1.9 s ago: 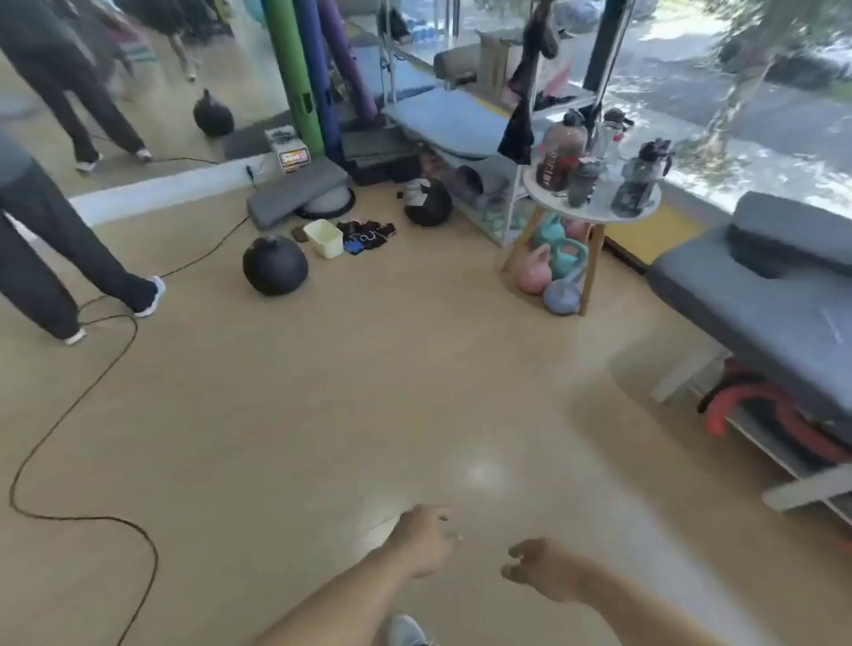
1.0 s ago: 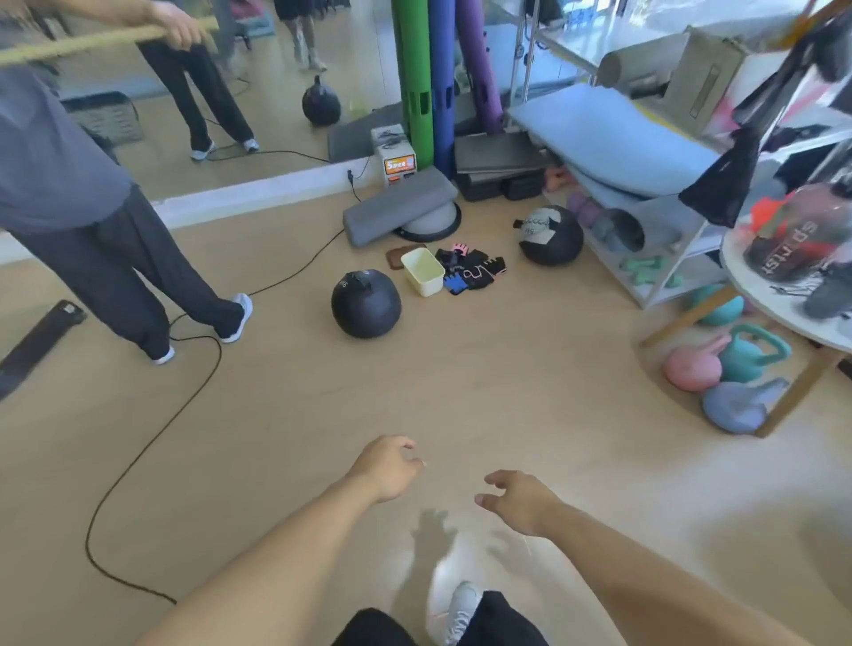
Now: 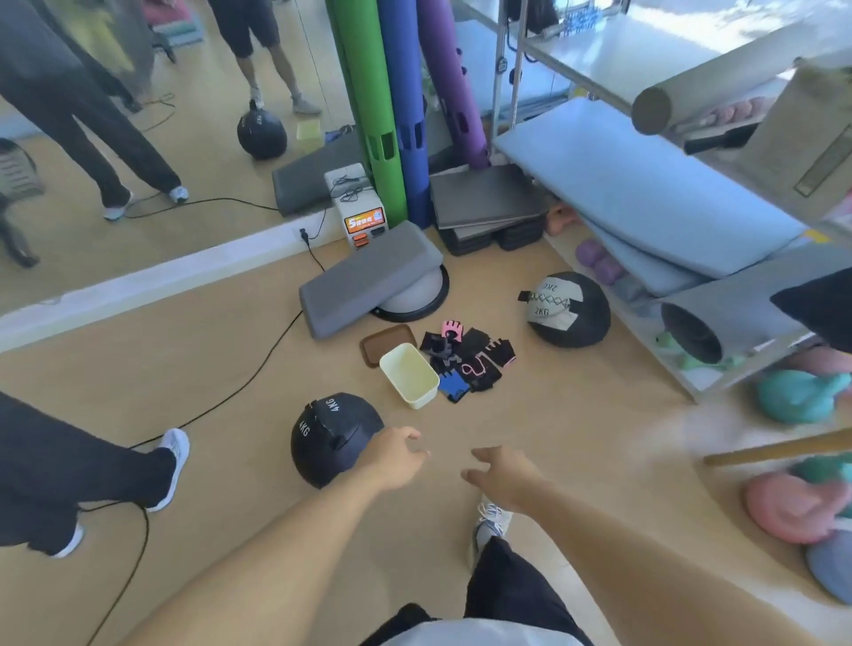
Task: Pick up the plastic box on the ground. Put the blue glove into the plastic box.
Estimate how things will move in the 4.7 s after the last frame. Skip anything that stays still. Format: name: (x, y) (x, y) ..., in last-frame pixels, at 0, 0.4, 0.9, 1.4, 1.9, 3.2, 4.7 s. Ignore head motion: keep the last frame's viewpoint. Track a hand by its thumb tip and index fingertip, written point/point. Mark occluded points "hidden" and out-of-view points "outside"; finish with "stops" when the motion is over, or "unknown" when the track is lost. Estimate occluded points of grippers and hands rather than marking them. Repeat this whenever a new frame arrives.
left hand: (430, 449)/(420, 434) (453, 329)/(443, 326) (448, 304)/(440, 306) (424, 314)/(417, 316) (387, 312)/(386, 310) (434, 298)/(429, 300) (427, 369)/(427, 366)
right hand: (464, 471)/(476, 452) (488, 344)/(492, 334) (474, 327)/(474, 320) (457, 326)/(458, 319) (416, 329)/(422, 327) (491, 320)/(487, 320) (432, 370)/(434, 376)

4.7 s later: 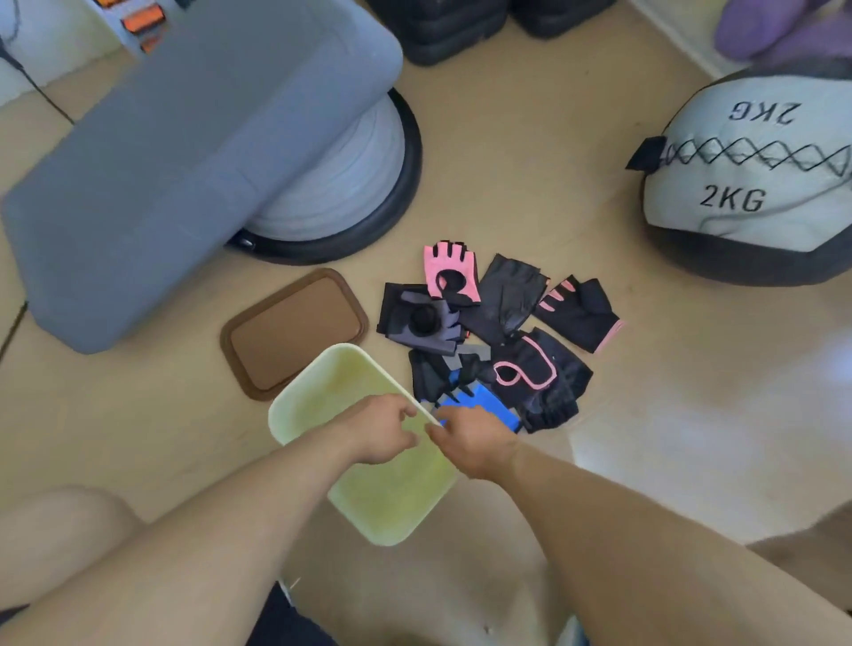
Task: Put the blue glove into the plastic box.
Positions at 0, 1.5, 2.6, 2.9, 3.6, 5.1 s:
pale yellow plastic box: (366, 459) (353, 413) stops
blue fingerless glove: (485, 405) (472, 417) (491, 332) (465, 318) (443, 299) (427, 269)
blue fingerless glove: (437, 376) (449, 390) (368, 251) (373, 257) (383, 274) (381, 293)
left hand: (418, 435)/(412, 409) (378, 383)/(390, 349) (345, 290)/(359, 232) (353, 280)/(372, 252) (403, 252)/(411, 263) (389, 212)/(421, 235)
right hand: (429, 425)/(435, 431) (469, 399)/(478, 384) (462, 328)/(473, 315) (451, 304)/(446, 293) (420, 266)/(416, 261) (444, 244)/(455, 219)

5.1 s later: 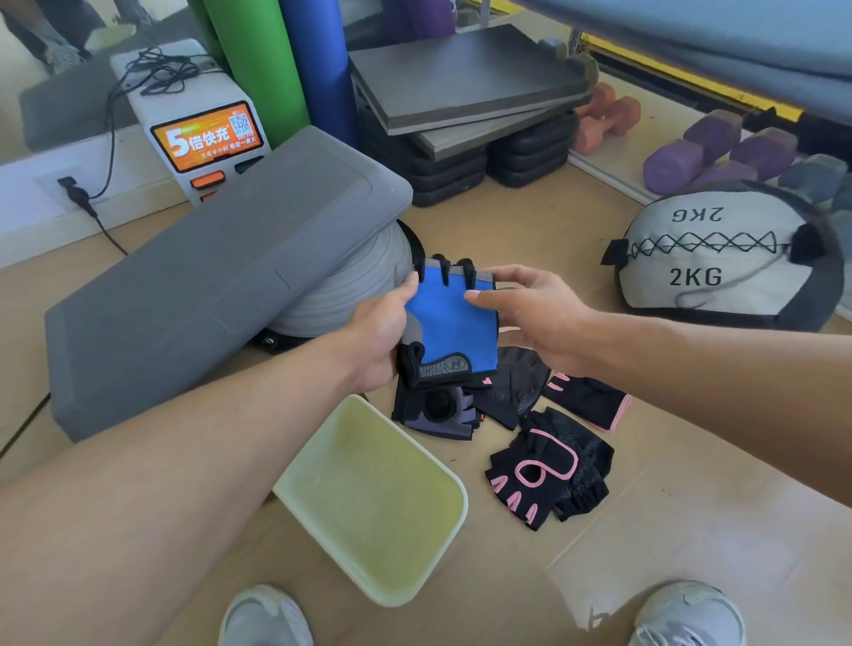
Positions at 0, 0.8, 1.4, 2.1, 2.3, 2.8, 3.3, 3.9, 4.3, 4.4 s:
pale yellow plastic box: (371, 498) (371, 498) (371, 498) (359, 496) (397, 505) (480, 474) stops
blue fingerless glove: (451, 324) (451, 330) (424, 374) (450, 511) (475, 484) (471, 466) (436, 495) (433, 497) (442, 500) (450, 495)
blue fingerless glove: (410, 349) (407, 302) hidden hidden hidden hidden hidden hidden hidden hidden
left hand: (418, 276)/(443, 299) (430, 306)/(436, 300) (384, 371)/(383, 349) (293, 447)/(294, 436) (301, 467)/(318, 458) (383, 493)/(392, 497) (394, 495)/(387, 484) (387, 492)/(389, 410) (390, 499)/(391, 409) (392, 502)/(392, 409)
right hand: (467, 297)/(472, 282) (455, 351)/(455, 348) (448, 378)/(444, 377) (469, 486)/(459, 483) (506, 446)/(486, 457) (486, 444)/(475, 437) (501, 502)/(496, 472) (442, 513)/(426, 483) (434, 506)/(461, 466) (431, 487)/(478, 468)

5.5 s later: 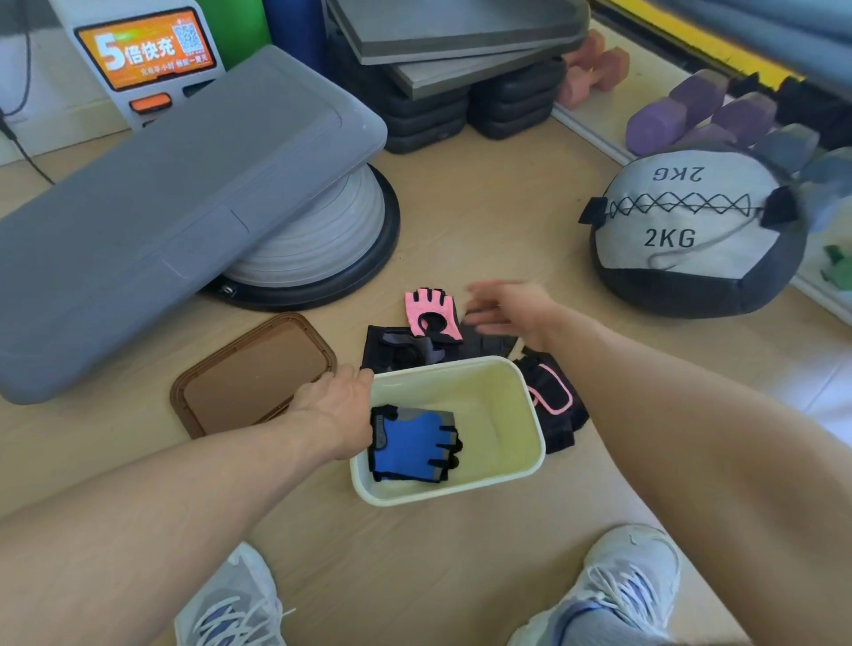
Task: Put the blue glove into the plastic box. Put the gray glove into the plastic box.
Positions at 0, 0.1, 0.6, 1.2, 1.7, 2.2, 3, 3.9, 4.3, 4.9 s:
pale yellow plastic box: (449, 429) (440, 444) stops
gray fingerless glove: (410, 348) (410, 348) (410, 348) (410, 348) (410, 348) (410, 348) (410, 348) (410, 348) (410, 348) (395, 356)
gray fingerless glove: hidden hidden hidden (539, 339) (343, 343) (353, 288) (345, 339) (344, 398) (333, 374) (332, 358)
black glove with pink trim: (551, 392) (551, 392) (540, 381) (544, 282) (362, 276) (463, 232) (536, 310) (550, 400) (541, 391) (541, 391)
left hand: (365, 421)/(367, 374) (373, 426)/(387, 359) (383, 425)/(400, 357) (423, 368)/(407, 327) (378, 324)/(380, 294) (351, 295)/(360, 285) (353, 323)/(351, 327) (354, 389)/(358, 383) (352, 348)/(356, 344) (344, 340)/(345, 322)
right hand: (481, 298)/(469, 296) (534, 318)/(529, 317) (527, 410)/(538, 388) (533, 286)/(549, 279) (379, 288)/(404, 286) (460, 242)/(487, 223) (531, 306)/(538, 289) (511, 386)/(505, 383) (454, 349)/(445, 344) (440, 362)/(444, 369)

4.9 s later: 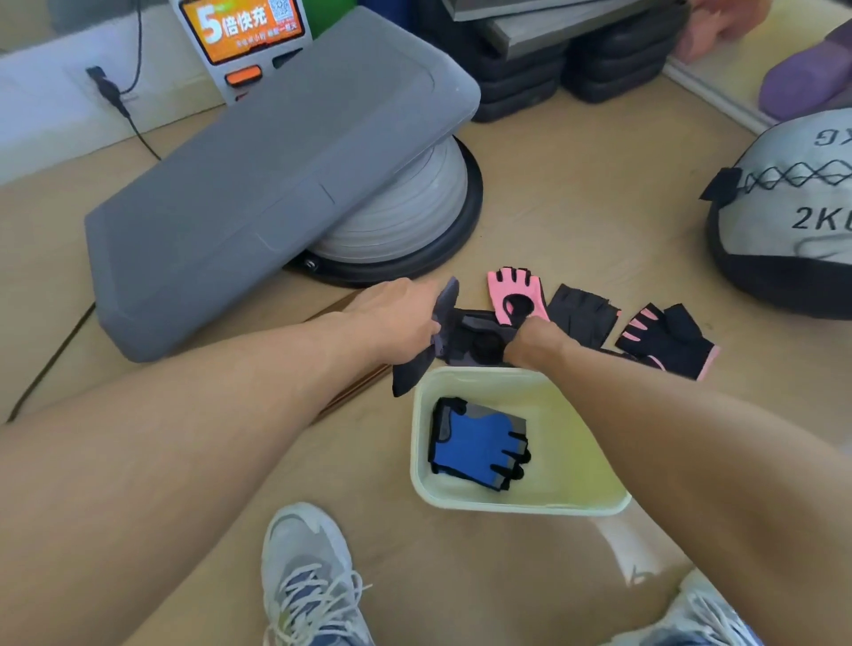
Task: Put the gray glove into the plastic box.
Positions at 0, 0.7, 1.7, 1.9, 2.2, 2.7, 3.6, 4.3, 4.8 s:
gray fingerless glove: (479, 341) (543, 277) (583, 363) (559, 358) (593, 339) (527, 388) (533, 433) (531, 454) (515, 464)
gray fingerless glove: (423, 341) (454, 258) (453, 334) (458, 351) (471, 337) (469, 354) (459, 454) (464, 482) (445, 475)
left hand: (432, 322)/(433, 303) (455, 232)/(444, 244) (452, 333)/(491, 310) (469, 321)/(513, 321) (448, 307)/(478, 307) (481, 321)/(511, 333) (492, 349)/(527, 372) (530, 412)/(540, 397) (486, 454)/(481, 427)
right hand: (525, 351)/(529, 358) (549, 235)/(550, 250) (537, 282)/(516, 294) (533, 287)/(523, 291) (574, 257)/(577, 277) (528, 316)/(511, 305) (527, 362)/(548, 363) (530, 362)/(521, 364) (539, 434)/(556, 428)

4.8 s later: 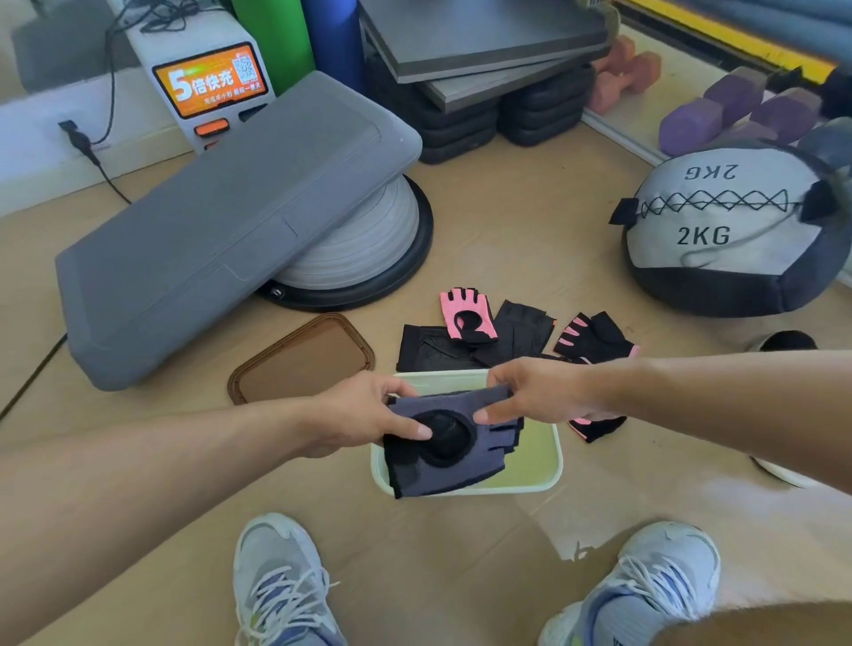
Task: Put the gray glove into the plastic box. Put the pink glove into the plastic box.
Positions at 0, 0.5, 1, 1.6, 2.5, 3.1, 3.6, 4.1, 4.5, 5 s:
pale yellow plastic box: (486, 453) (486, 453) (427, 438) (439, 437) (456, 442) stops
gray fingerless glove: (451, 441) (471, 405) (426, 437) (424, 450) (434, 452) stops
black glove with pink trim: (592, 418) (592, 418) (592, 418) (592, 418) (592, 418) (560, 361) (490, 310) (434, 383) (431, 370) (416, 355)
pink glove with black palm: (599, 429) (599, 429) (599, 429) (599, 429) (599, 429) (577, 425) (549, 338) (513, 362) (490, 321) (459, 346)
left hand: (430, 438)/(427, 417) (377, 436)/(393, 393) (347, 483)/(374, 441) (347, 460)/(366, 449) (394, 421)/(411, 368) (408, 395)/(422, 342) (469, 348)/(438, 294) (446, 373)/(445, 346) (419, 350)/(433, 346) (429, 338)/(458, 334)
right hand: (473, 417)/(488, 413) (486, 398)/(486, 398) (454, 429)/(442, 431) (466, 442)/(445, 442) (575, 371)/(586, 356) (566, 396)/(579, 389) (512, 328)/(521, 297) (514, 363)/(496, 335) (488, 329)/(483, 304) (467, 386)/(448, 338)

